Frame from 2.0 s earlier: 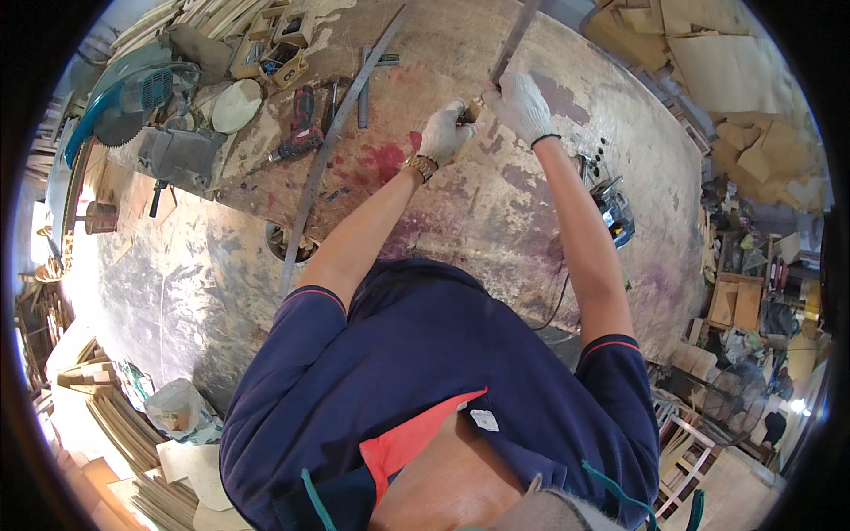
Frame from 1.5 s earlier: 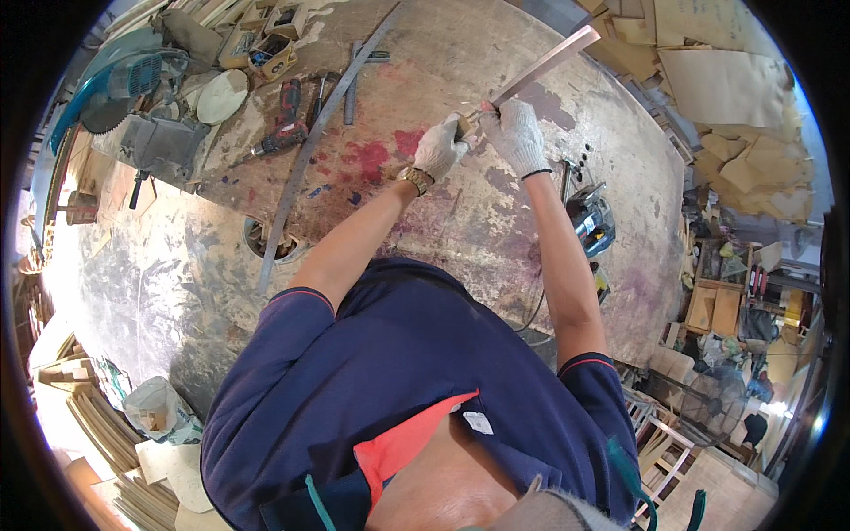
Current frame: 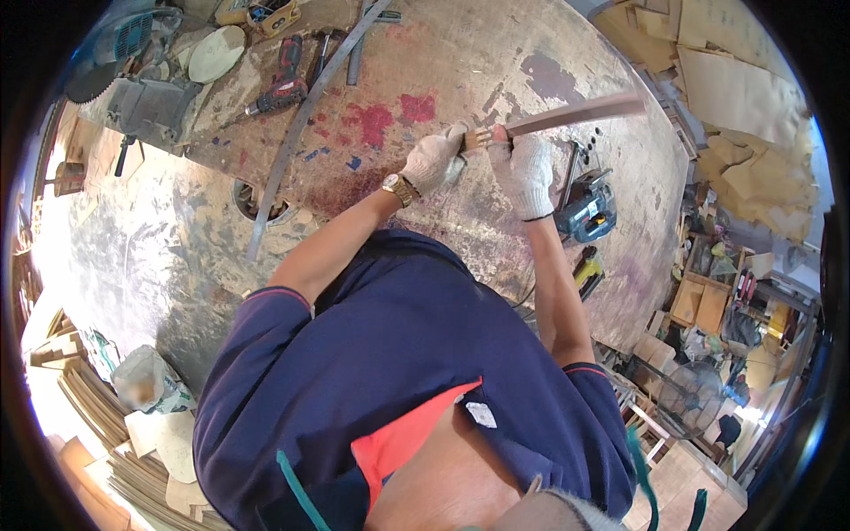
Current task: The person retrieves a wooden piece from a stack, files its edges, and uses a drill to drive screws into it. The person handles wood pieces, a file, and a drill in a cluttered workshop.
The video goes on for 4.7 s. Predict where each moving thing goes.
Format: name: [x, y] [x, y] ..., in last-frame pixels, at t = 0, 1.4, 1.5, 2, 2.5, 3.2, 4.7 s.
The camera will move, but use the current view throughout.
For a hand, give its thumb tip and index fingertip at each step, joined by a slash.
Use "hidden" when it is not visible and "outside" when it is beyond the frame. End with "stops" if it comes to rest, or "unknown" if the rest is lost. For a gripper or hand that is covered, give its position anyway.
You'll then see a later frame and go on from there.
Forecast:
short wooden strip: [473, 139] [461, 156] [459, 155] [458, 139] [422, 155] [430, 171] [430, 171]
flat metal file: [568, 114] [581, 147] [584, 150] [584, 192] [563, 197] [558, 191] [516, 127]
left hand: [469, 152]/[465, 134] [456, 167]/[446, 144] [459, 169]/[449, 145] [454, 165]/[439, 141] [411, 170]/[398, 155] [455, 190]/[465, 176] [449, 175]/[454, 179]
right hand: [496, 126]/[503, 136] [491, 146]/[499, 157] [496, 148]/[502, 158] [547, 171]/[536, 197] [514, 177]/[501, 194] [487, 175]/[477, 205] [465, 172]/[452, 174]

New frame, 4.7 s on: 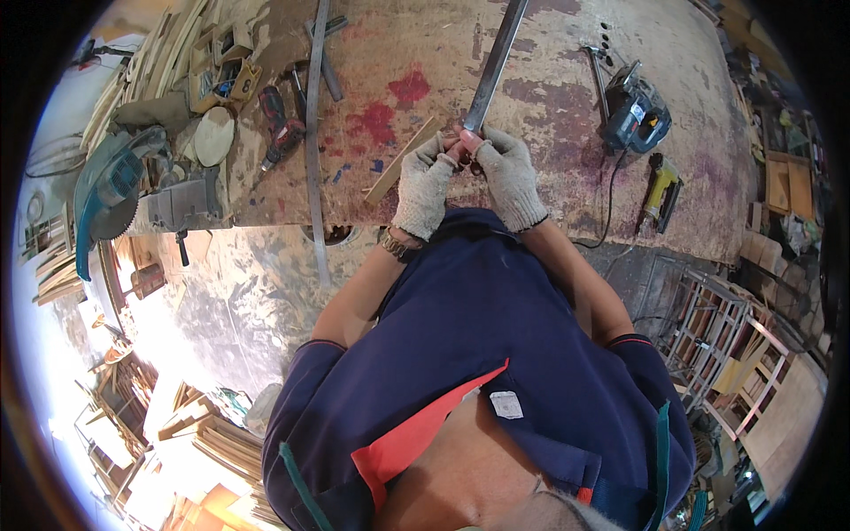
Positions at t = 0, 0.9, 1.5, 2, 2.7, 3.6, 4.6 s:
short wooden strip: [400, 161] [411, 145] [445, 115] [447, 116] [443, 114] [413, 130] [391, 143]
flat metal file: [495, 64] [516, 111] stops
left hand: [455, 143]/[465, 144] [418, 151]/[395, 133] [447, 135]/[434, 115] [456, 136]/[443, 115] [459, 138]/[442, 115] [434, 149]/[408, 132] [301, 138]/[306, 136]
right hand: [465, 135]/[457, 141] [510, 158]/[514, 175] [512, 161]/[507, 166] [514, 160]/[510, 164] [515, 159]/[510, 163] [527, 163]/[529, 167] [477, 205]/[484, 191]

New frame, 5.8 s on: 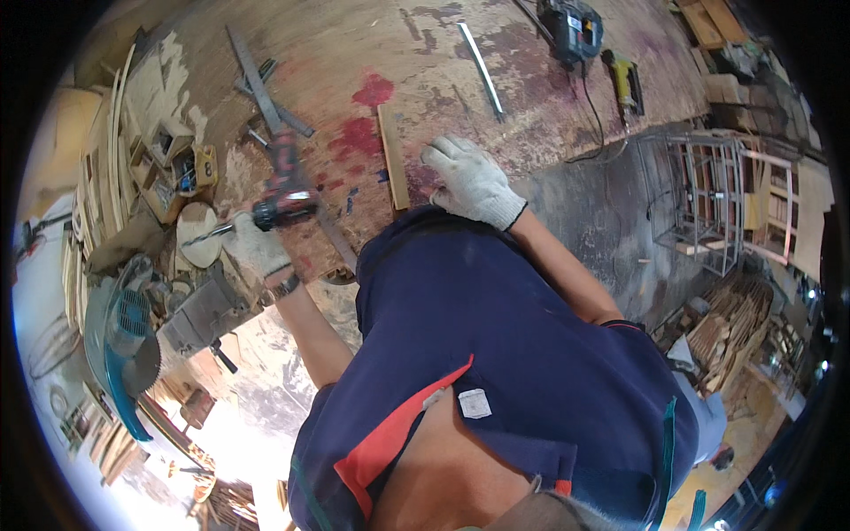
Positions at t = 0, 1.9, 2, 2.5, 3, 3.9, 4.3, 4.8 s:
red and black cordless drill: [284, 199] [410, 223] [405, 219] [378, 212] [365, 207] [313, 192] [314, 201] [309, 200]
long twist drill bit: [205, 236] [341, 178] [337, 175] [334, 171] [238, 178] hidden hidden hidden
small open container of bits: [194, 169] [194, 169] [194, 169] [194, 169] [194, 169] [244, 177] [290, 197] [288, 197]
left hand: [240, 210]/[231, 208] [368, 184]/[366, 189] [367, 183]/[364, 189] [324, 174]/[340, 182] [210, 178]/[229, 177] [258, 194]/[249, 210] [307, 215]/[302, 230] [301, 214]/[292, 228]
right hand: [436, 186]/[413, 149] [428, 191]/[422, 180] [427, 190]/[421, 179] [412, 184]/[407, 175] [387, 186]/[380, 177] [346, 201]/[333, 178] [345, 215]/[341, 188] [340, 211]/[335, 183]

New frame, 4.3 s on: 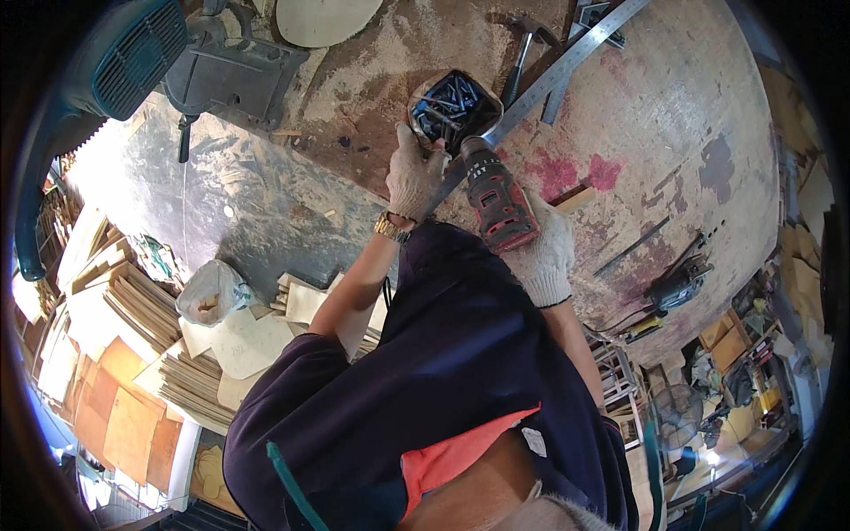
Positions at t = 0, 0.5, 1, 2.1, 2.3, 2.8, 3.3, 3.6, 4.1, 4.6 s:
short wooden strip: [571, 202] [571, 202] [571, 202] [571, 202] [571, 202] [571, 202] [540, 212] [567, 208] [564, 255] [565, 257]
red and black cordless drill: [499, 202] [500, 197] [497, 221] [546, 241] [549, 264] [536, 282] [542, 313] [536, 316] [536, 313] [536, 307]
left hand: [443, 144]/[416, 135] [444, 140]/[410, 119] [440, 140]/[411, 119] [435, 127]/[420, 120] [434, 123]/[420, 119] [499, 170]/[484, 163] [563, 208]/[567, 174] [559, 206]/[571, 176] [553, 246]/[574, 230] [551, 247]/[575, 235]
right hand: [489, 228]/[510, 200] [491, 221]/[514, 195] [494, 242]/[517, 216] [522, 261]/[539, 239] [524, 274]/[545, 253] [520, 292]/[543, 274] [523, 312]/[539, 303] [517, 316]/[532, 309] [519, 313]/[536, 301] [520, 307]/[536, 298]

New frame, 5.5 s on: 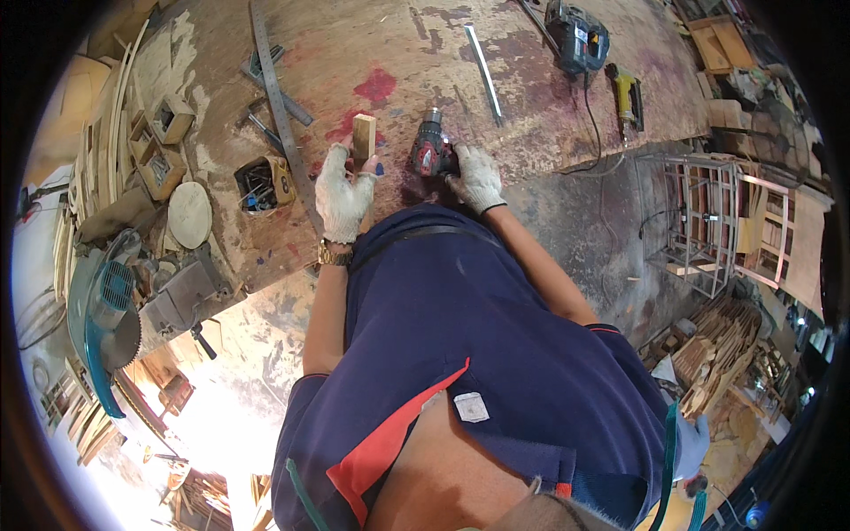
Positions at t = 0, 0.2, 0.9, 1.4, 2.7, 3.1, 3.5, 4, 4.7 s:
blue-headed router bit: hidden hidden hidden hidden [243, 200] [246, 208] [241, 224] [232, 246] [246, 227]
left hand: [376, 160]/[351, 137] [377, 159]/[359, 142] [375, 142]/[349, 132] [274, 198]/[268, 194] [261, 191]/[255, 188] [264, 201]/[258, 198] [260, 215]/[257, 217] [242, 265]/[244, 267] [261, 235]/[258, 237]
right hand: [449, 178]/[457, 151] [449, 177]/[456, 150] [405, 185]/[401, 152] [395, 172]/[406, 153] [399, 170]/[392, 140] [349, 153]/[330, 125] [283, 165]/[272, 153] [324, 164]/[317, 147] [360, 176]/[359, 159]

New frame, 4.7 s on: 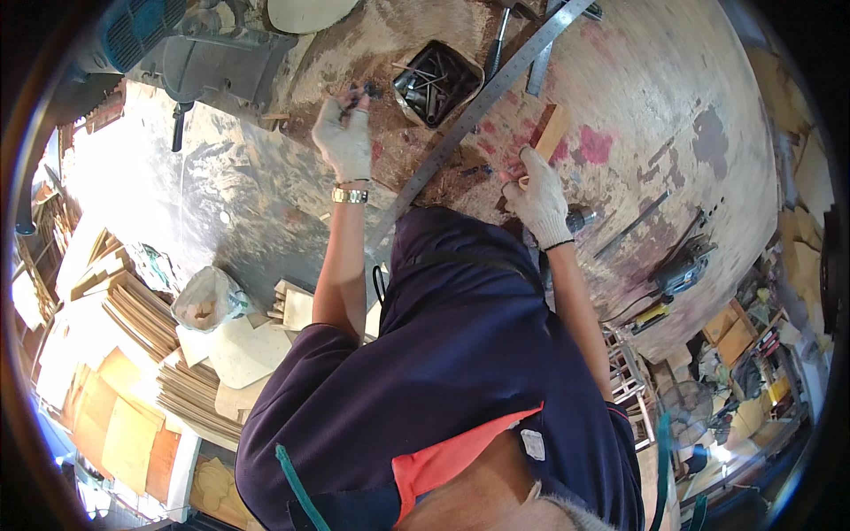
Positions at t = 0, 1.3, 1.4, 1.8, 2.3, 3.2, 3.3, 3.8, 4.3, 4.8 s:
small open container of bits: [437, 84] [505, 175] [511, 192] [516, 194] [502, 191] [486, 227] [483, 225] [489, 203] stops
left hand: [364, 100]/[357, 97] [465, 175]/[441, 190] [480, 195]/[455, 207] [482, 200]/[449, 214] [505, 190]/[475, 192] [467, 159]/[483, 147] [460, 155]/[481, 148] [458, 213]/[459, 204] [440, 189]/[437, 188] [439, 180]/[435, 173]
right hand: [502, 177]/[517, 163] [520, 214]/[511, 186] [515, 220]/[509, 185] [518, 230]/[527, 178] [523, 222]/[506, 198] [523, 253]/[525, 193] [520, 249]/[526, 191] [500, 229]/[522, 191] [480, 232]/[505, 196] [489, 240]/[506, 197]

